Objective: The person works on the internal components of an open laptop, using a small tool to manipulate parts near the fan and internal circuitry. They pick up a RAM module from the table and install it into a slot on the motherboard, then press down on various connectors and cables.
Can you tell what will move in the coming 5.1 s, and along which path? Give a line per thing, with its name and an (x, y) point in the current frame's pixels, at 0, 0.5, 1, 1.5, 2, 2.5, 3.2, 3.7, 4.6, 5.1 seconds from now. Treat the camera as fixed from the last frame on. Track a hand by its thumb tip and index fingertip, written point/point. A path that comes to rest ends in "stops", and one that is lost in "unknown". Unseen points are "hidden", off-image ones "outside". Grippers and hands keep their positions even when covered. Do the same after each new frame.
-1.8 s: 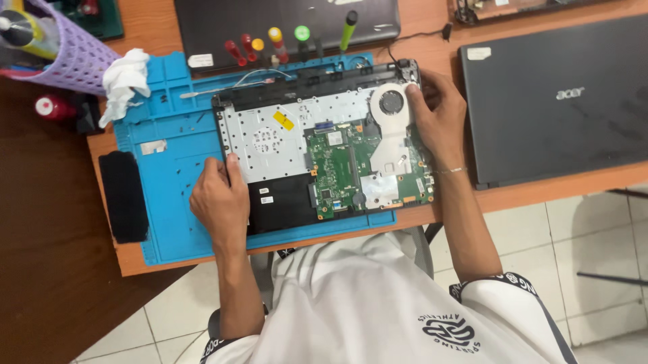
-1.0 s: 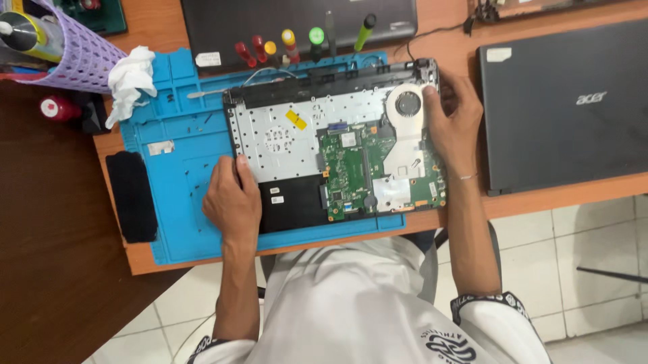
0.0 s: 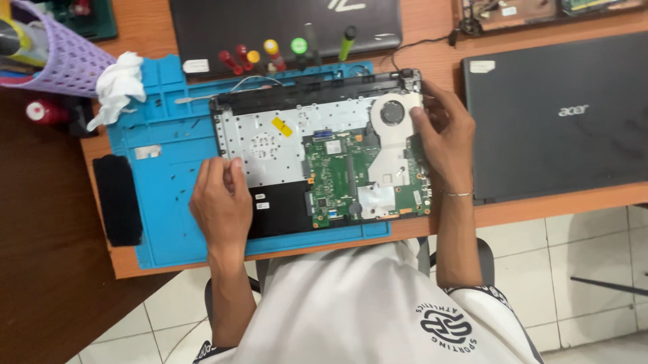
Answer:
open laptop with exposed motherboard: (321, 154) (306, 161) stops
green RAM module: hidden hidden (566, 3) (566, 3) (566, 3) (559, 18) (577, 5) (504, 84) (325, 171) (311, 175)
left hand: (238, 161)/(236, 173) (325, 161)/(326, 158) (361, 144)/(357, 139) (423, 113)/(410, 119) (486, 36)/(493, 14) (519, 14)/outside outside (491, 39)/(493, 34) (318, 179)/(317, 171) (302, 180)/(302, 181)
right hand: (415, 112)/(424, 83) (410, 149)/(410, 135) (442, 136)/(439, 135) (526, 113)/(520, 105) (602, 17)/outside (604, 13)/outside outside (571, 69)/(567, 55) (382, 178)/(384, 165) (331, 208)/(335, 165)

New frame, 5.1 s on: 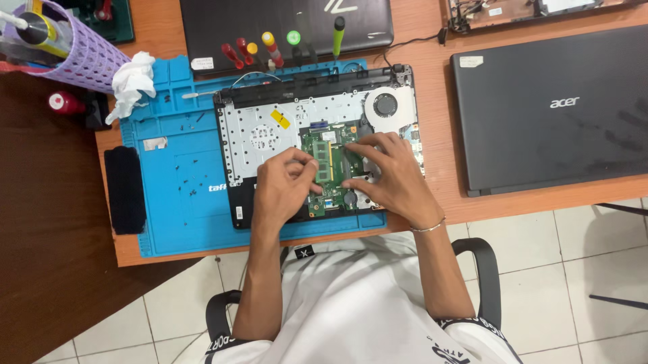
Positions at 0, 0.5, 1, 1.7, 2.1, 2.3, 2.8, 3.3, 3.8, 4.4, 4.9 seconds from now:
green RAM module: (323, 162) (334, 167) (334, 165) (335, 166) (338, 166) (338, 168) (337, 166) (330, 167) (330, 167) (330, 167) hidden
left hand: (315, 163)/(314, 165) (326, 167)/(323, 175) (329, 167)/(321, 174) (330, 164)/(324, 168) (335, 164)/(323, 162) (337, 166)/(309, 157) (333, 166)/(312, 161) (295, 166)/(292, 166) (300, 173)/(297, 173) (334, 156)/(332, 137) (363, 148)/(365, 127)
right hand: (343, 188)/(346, 145) (345, 194)/(343, 144) (347, 190)/(343, 145) (348, 187)/(344, 143) (350, 187)/(346, 141) (351, 189)/(346, 141) (347, 187)/(344, 142) (380, 154)/(381, 147) (386, 151)/(393, 126) (392, 151)/(397, 138) (400, 149)/(402, 137)

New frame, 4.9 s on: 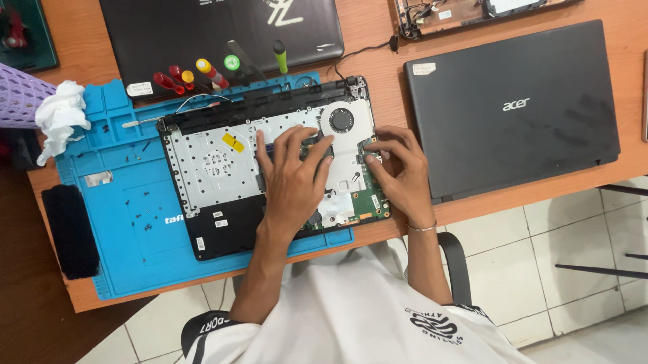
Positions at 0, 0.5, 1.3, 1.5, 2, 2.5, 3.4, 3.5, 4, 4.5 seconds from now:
left hand: (330, 162)/(330, 141) (350, 163)/(357, 153) (349, 162)/(359, 147) (349, 162)/(358, 149) stops

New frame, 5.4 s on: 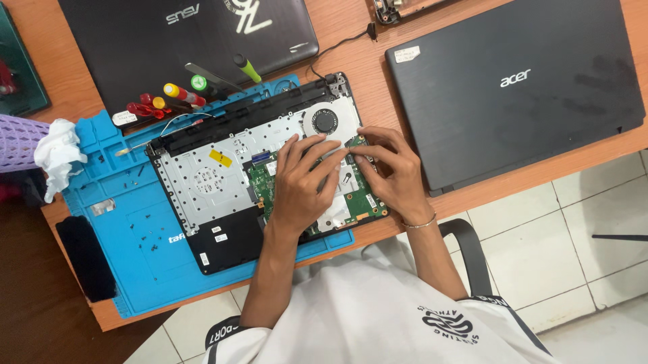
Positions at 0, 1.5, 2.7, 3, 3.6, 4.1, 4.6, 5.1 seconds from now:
left hand: (334, 165)/(344, 150) (341, 169)/(347, 154) (342, 168)/(348, 154) (343, 169)/(350, 156) (346, 174)/(352, 160) (344, 176)/(353, 162) (341, 176)/(351, 161) (316, 172)/(318, 147)

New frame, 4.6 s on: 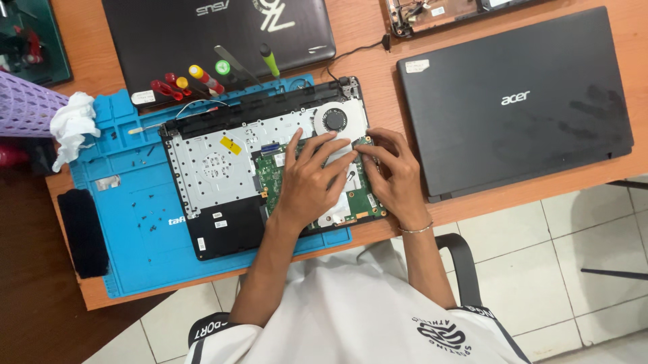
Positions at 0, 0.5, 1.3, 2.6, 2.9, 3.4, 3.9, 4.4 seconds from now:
black cable with connector: (354, 50) (354, 50) (356, 51) (332, 115) (333, 99) (345, 76) (346, 82) (354, 85)
left hand: (343, 171)/(354, 156) (320, 164)/(324, 140) (321, 89)/(322, 58) (321, 102)/(335, 85) (318, 94)/(334, 84) (331, 83)/(339, 87) (335, 82)/(340, 82) (333, 83)/(340, 79)
right hand: (365, 158)/(359, 144) (362, 143)/(367, 140) (355, 92)/(354, 71) (359, 93)/(358, 72) stops

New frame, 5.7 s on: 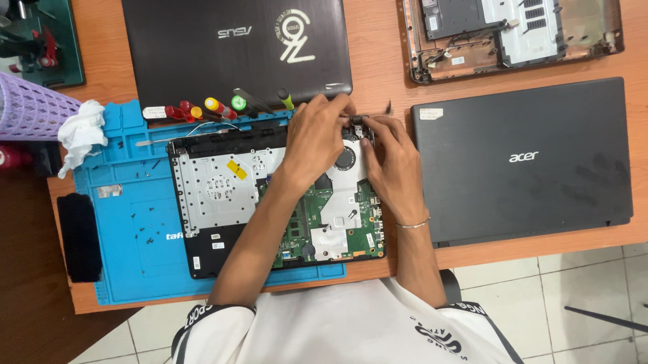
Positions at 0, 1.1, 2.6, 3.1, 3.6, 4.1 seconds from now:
black cable with connector: (364, 115) (348, 149) (313, 151) (311, 140) (316, 146) (315, 155)
left hand: (340, 120)/(349, 115) (331, 144)/(346, 132) (308, 155)/(318, 131) (304, 136)/(309, 128) (307, 147)/(317, 142) (306, 158)/(317, 151)
right hand: (364, 141)/(366, 119) (362, 142)/(365, 119) (354, 149)/(344, 139) (358, 153)/(340, 140) (357, 153)/(338, 140) (361, 159)/(332, 139)

